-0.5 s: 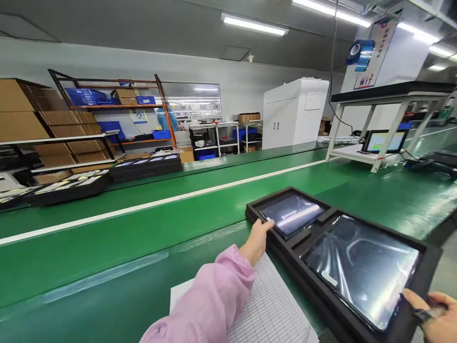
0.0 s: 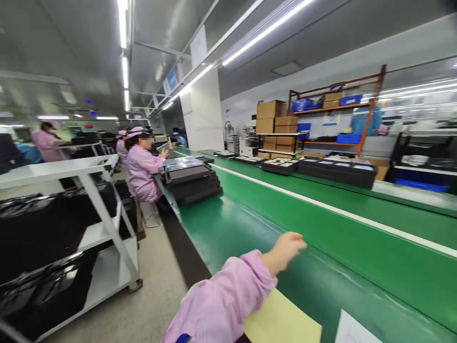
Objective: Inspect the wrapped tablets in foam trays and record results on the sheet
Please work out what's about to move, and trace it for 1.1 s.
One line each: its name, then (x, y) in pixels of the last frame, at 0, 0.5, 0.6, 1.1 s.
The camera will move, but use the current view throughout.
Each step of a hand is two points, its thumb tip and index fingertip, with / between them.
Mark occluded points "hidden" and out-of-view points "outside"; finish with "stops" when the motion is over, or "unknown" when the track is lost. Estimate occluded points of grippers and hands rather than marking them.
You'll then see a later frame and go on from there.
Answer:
left hand: (310, 248)/(306, 241) (193, 205)/(188, 205) (192, 203)/(186, 202) (192, 209)/(187, 203)

